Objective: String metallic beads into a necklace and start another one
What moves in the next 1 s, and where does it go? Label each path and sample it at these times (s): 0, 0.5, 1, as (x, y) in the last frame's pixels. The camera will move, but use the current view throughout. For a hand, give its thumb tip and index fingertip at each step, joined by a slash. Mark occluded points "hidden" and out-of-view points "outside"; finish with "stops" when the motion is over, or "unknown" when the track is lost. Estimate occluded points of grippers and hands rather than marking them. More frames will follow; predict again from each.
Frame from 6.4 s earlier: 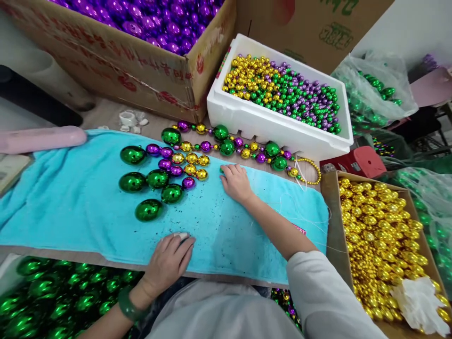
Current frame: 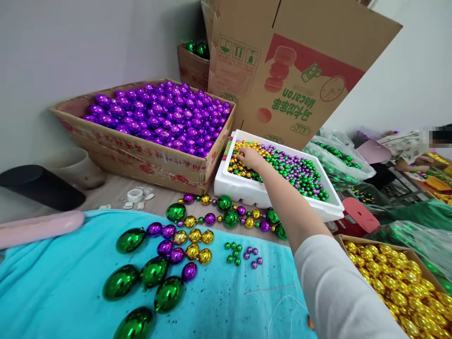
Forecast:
handful of small gold beads: (240, 154) (254, 150) (260, 161)
right hand: (238, 156)/(238, 157) (254, 135)/(253, 145) (255, 166)/(256, 169)

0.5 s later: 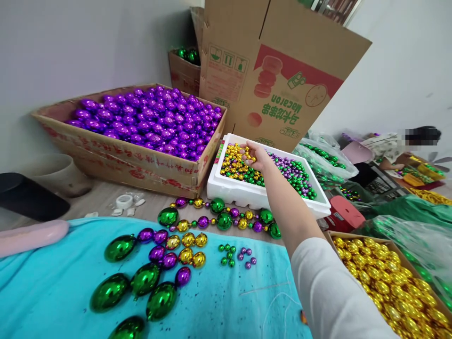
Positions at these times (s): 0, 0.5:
handful of small gold beads: (244, 153) (251, 163)
right hand: (244, 138)/(244, 148) (246, 168)/(248, 170)

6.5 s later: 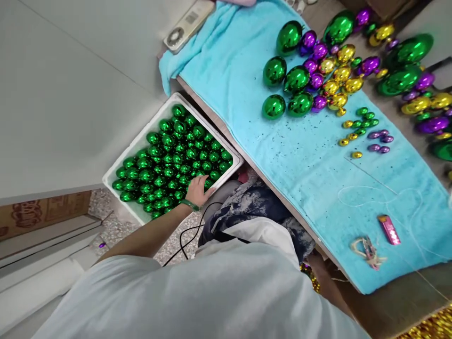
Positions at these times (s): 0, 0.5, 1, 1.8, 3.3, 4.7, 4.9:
long needle with thread: (364, 170) (364, 170) (374, 178) (391, 190) outside (392, 180) (407, 190)
left hand: (215, 186)/(208, 175) (216, 191)/(210, 180) (220, 183)/(225, 174) (292, 191)/(297, 194) (429, 242)/(403, 230) (402, 172)/(404, 172) (375, 116)/(367, 117)

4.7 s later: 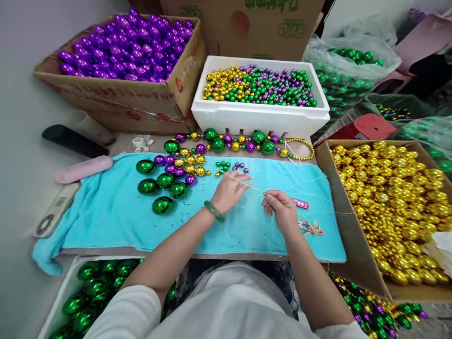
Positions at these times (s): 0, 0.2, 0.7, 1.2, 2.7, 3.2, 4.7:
medium purple bead: (191, 180) (191, 180) (191, 180) (191, 180) (206, 172) (213, 175) (261, 197)
long needle with thread: (253, 187) (263, 185) (266, 188) (249, 194) (254, 193) (252, 197) (253, 188)
small green bead: hidden hidden (222, 162) (221, 167) (267, 204) (263, 206) (267, 203)
left hand: (248, 183)/(251, 180) (222, 163)/(223, 163) (222, 165)/(225, 161) (218, 166)/(222, 163) (212, 178)/(208, 164) (219, 180)/(215, 166) (237, 183)/(239, 171)
right hand: (266, 195)/(264, 195) (275, 196)/(273, 198) (275, 199)/(273, 200) (264, 205)/(263, 206) (271, 208)/(271, 210) (269, 211)/(268, 213) (269, 206)/(269, 206)

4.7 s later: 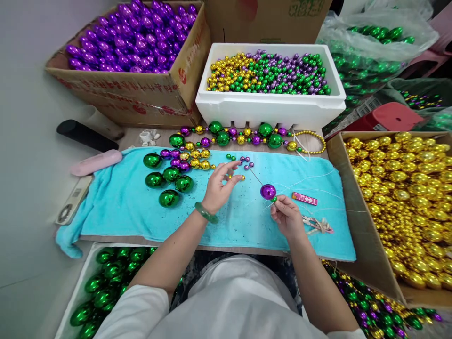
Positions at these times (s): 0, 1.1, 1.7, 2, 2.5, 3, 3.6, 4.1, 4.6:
large green oval bead: (184, 184) (184, 184) (184, 184) (190, 179) (203, 170) (209, 169) (219, 174) (232, 182) (235, 194)
medium purple bead: (268, 192) (263, 192) (259, 193) (262, 190) (256, 197) (253, 196) (253, 195) (256, 197) (261, 201)
long needle with thread: (260, 183) (253, 185) (251, 186) (251, 178) (241, 187) (239, 188) (240, 187) (249, 191) (258, 198)
small green bead: (274, 199) (273, 199) (270, 199) (270, 198) (265, 203) (263, 203) (263, 203) (265, 203) (267, 207)
small gold bead: (229, 177) (230, 168) (240, 177) (255, 184) (246, 190) (243, 190) (243, 190) (249, 191) (257, 198)
left hand: (243, 177)/(245, 165) (228, 165)/(233, 162) (241, 178)/(238, 164) (199, 182)/(191, 169) (201, 164)/(203, 165) (203, 161)/(210, 164) (220, 173)/(218, 167) (235, 187)/(232, 167) (246, 206)/(240, 176)
right hand: (275, 201)/(276, 202) (278, 202)/(277, 206) (273, 203)/(273, 205) (272, 203)/(273, 204) (269, 206)/(270, 208) stops

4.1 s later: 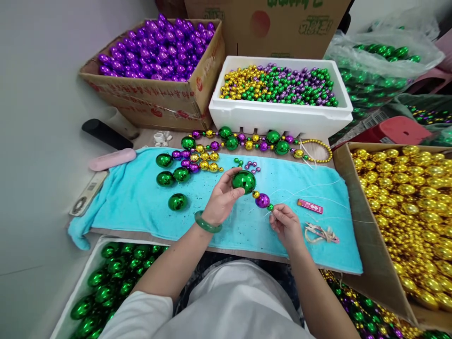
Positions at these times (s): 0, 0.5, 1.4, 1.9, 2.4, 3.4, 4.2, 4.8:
large green oval bead: (244, 183) (250, 192) (242, 188) (243, 186) (252, 196) (257, 213) stops
long needle with thread: (256, 195) (264, 202) (255, 198) (253, 193) (239, 188) (248, 195) (259, 190) (248, 192)
small gold bead: (256, 195) (263, 202) (256, 199) (255, 194) hidden hidden (257, 206) hidden
small purple bead: hidden hidden hidden hidden hidden hidden (235, 154) (224, 157)
left hand: (244, 188)/(241, 170) (255, 206)/(250, 179) (245, 200)/(242, 174) (234, 182)/(239, 174) (225, 180)/(230, 180) (219, 157)/(227, 157) (235, 153)/(237, 151) (225, 158)/(225, 154)
right hand: (274, 209)/(275, 211) (272, 211)/(273, 211) (270, 212)/(272, 212) (274, 206)/(275, 202) (257, 202)/(250, 193) (257, 197)/(257, 201) (268, 203)/(264, 205) (260, 207)/(256, 208)

